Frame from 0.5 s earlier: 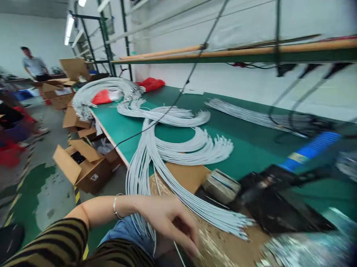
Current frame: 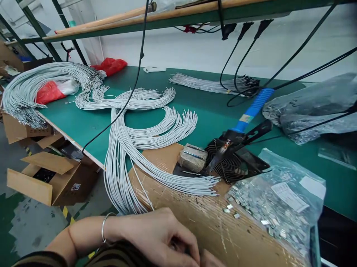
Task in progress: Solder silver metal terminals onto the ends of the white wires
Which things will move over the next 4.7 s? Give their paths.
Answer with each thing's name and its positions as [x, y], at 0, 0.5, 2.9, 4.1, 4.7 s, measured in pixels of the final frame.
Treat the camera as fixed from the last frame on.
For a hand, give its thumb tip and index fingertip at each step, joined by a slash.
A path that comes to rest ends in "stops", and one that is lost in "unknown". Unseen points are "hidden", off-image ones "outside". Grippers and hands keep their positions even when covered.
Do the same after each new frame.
white wire: hidden hidden [186, 201] [190, 212] [189, 217]
left hand: outside [160, 180]/[161, 167] [202, 211]/[183, 214] [197, 209]/[185, 217] [201, 218]/[186, 220]

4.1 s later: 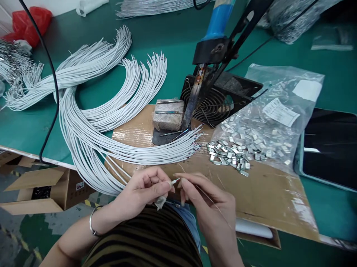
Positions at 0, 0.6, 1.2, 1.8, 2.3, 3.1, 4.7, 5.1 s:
white wire: [171, 183] [171, 191] [159, 193] [166, 191] [165, 181] [160, 202] [154, 194] [154, 187]
red-handled scissors: outside outside outside outside outside [194, 232] hidden hidden
thin solder wire: [218, 208] [220, 213] [220, 218] [206, 215] [209, 225] [215, 243] hidden hidden
left hand: [176, 180]/[168, 189] [181, 189]/[169, 194] [180, 190]/[167, 198] [180, 181]/[173, 194] [176, 178]/[175, 187] [173, 201]/[170, 206] [160, 188]/[163, 196] [163, 181]/[157, 186]
right hand: [183, 179]/[177, 177] [179, 187]/[175, 191] [181, 194]/[176, 200] [178, 187]/[173, 187] unknown

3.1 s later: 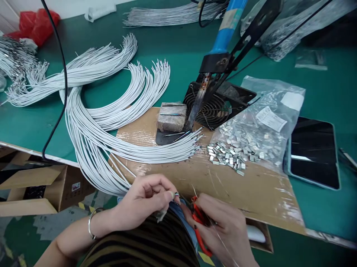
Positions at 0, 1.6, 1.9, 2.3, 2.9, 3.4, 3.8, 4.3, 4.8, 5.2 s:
white wire: [167, 194] [159, 188] [160, 182] [168, 180] [162, 184] [162, 188] [163, 184] [164, 180] stops
thin solder wire: [216, 234] hidden hidden hidden [210, 199] [210, 208] [212, 205] [211, 200] [210, 199] [209, 195]
left hand: [181, 191]/[175, 199] [166, 182]/[168, 191] [170, 175]/[163, 181] [180, 175]/[170, 181] [184, 181]/[173, 185] [176, 182]/[173, 185] [179, 179]/[172, 181] [177, 173]/[173, 179] [174, 171]/[173, 177] [177, 167]/[174, 174]

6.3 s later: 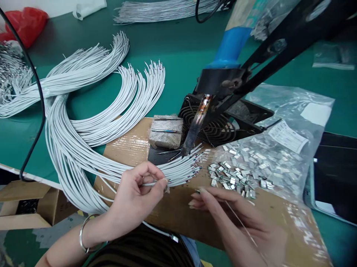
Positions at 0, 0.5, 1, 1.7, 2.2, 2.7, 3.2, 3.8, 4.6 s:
white wire: [151, 184] [154, 187] [155, 188] [156, 182] [158, 177] [160, 171] [161, 165] [161, 163] [160, 162]
thin solder wire: [243, 226] [224, 222] [219, 225] [225, 243] [208, 223] [216, 216] [220, 205] [223, 205] [224, 204]
silver metal terminal: [198, 191] [177, 185] [177, 186] [177, 181] [181, 174] [182, 166] [184, 160] [184, 157] [185, 155]
left hand: [171, 181]/[162, 186] [173, 183]/[167, 191] [174, 185]/[168, 191] [176, 181]/[169, 186] [175, 173]/[171, 178] [177, 167]/[174, 173] [180, 162]/[176, 166] [180, 159]/[177, 163] [179, 158]/[176, 160]
right hand: [200, 190]/[201, 190] [181, 183]/[180, 186] [182, 186]/[178, 187] [208, 188]/[201, 171] [185, 196]/[189, 208] [192, 183]/[193, 191] [196, 172]/[198, 187] [199, 169]/[200, 187] [201, 168]/[202, 184]

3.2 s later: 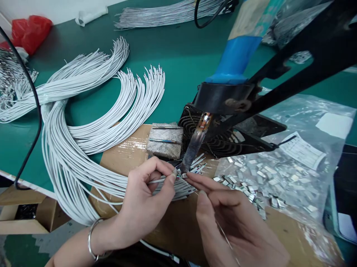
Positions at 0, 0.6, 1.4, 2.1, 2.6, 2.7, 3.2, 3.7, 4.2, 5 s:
left hand: [179, 178]/[174, 183] [178, 175]/[175, 180] [177, 174]/[174, 177] [177, 174]/[174, 178] [177, 174]/[174, 178] [177, 173]/[174, 177] [178, 172]/[174, 177] [177, 173]/[174, 177] [175, 172]/[173, 179] [175, 171]/[173, 178]

